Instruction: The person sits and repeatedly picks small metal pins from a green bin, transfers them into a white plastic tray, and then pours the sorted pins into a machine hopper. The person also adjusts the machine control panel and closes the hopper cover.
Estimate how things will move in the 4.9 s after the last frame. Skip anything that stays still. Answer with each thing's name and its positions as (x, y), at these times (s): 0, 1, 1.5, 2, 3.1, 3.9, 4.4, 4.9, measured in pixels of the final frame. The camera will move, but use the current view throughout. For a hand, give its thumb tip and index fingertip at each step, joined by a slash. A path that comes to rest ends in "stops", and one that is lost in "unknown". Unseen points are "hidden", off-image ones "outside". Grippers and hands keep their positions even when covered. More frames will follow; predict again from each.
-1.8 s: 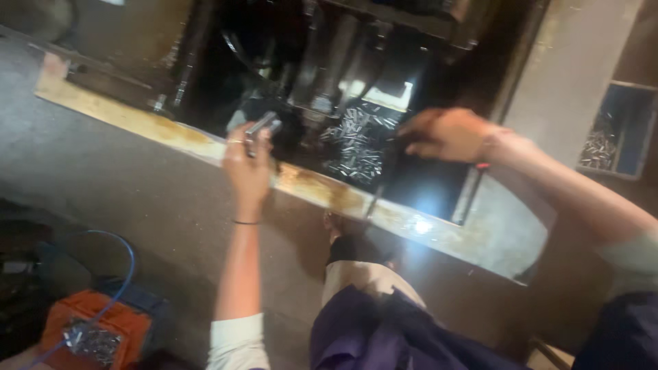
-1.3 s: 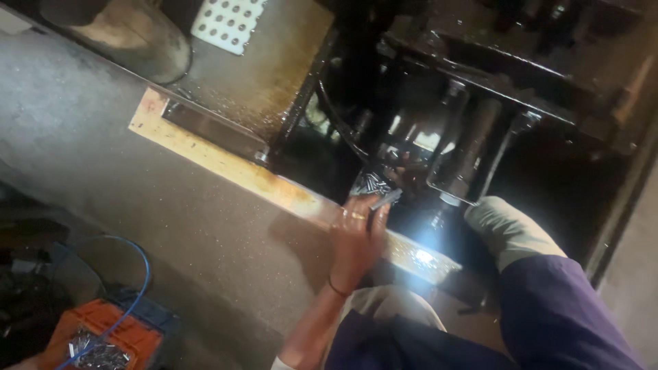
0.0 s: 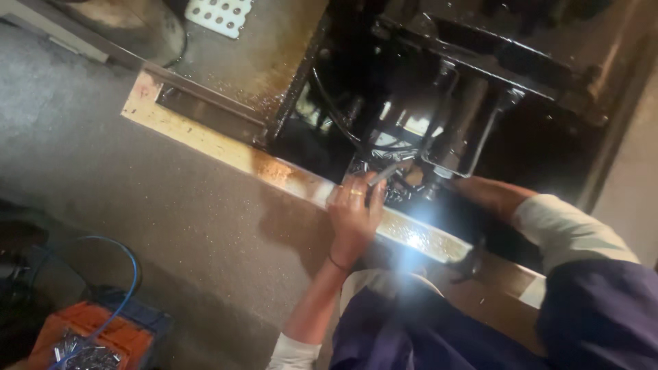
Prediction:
small flat metal block: (389, 173) (359, 172) (362, 173) (406, 186) hidden hidden hidden hidden
left hand: (381, 184)/(372, 175) (361, 177)/(352, 170) (370, 181)/(351, 173) (412, 190)/(404, 184) outside outside outside outside
right hand: (411, 188)/(406, 176) (539, 265)/(541, 261) (542, 245)/(541, 237) outside outside outside outside outside

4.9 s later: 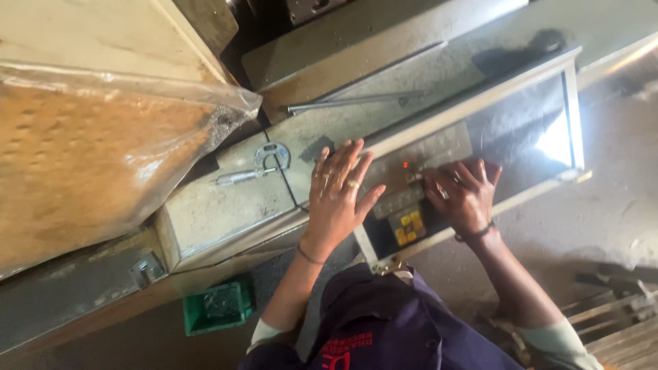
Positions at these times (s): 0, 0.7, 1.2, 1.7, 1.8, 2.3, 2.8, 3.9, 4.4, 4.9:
left hand: (383, 189)/(370, 153) (396, 164)/(372, 143) (405, 161)/(376, 144) (386, 159)/(374, 143) (382, 159)/(374, 143) (378, 161)/(374, 143) stops
right hand: (430, 185)/(428, 176) (508, 66)/(502, 60) outside unknown

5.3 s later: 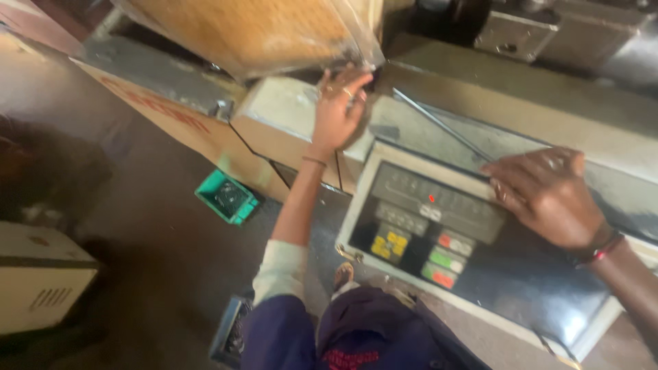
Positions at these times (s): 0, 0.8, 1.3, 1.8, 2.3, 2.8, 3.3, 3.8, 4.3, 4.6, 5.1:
left hand: (367, 94)/(373, 78) (369, 104)/(369, 95) (368, 109)/(367, 100) (368, 106)/(367, 101) (372, 111)/(371, 104) (368, 105)/(367, 99) (369, 105)/(369, 98) (369, 105)/(369, 96) (366, 104)/(364, 94) (370, 107)/(364, 97) (372, 107)/(367, 97)
right hand: (496, 188)/(487, 171) (375, 16)/outside (388, 17)/outside (399, 11)/outside (420, 20)/(427, 1) (423, 13)/outside (411, 11)/outside (411, 12)/outside (407, 15)/outside (413, 11)/outside (411, 9)/outside

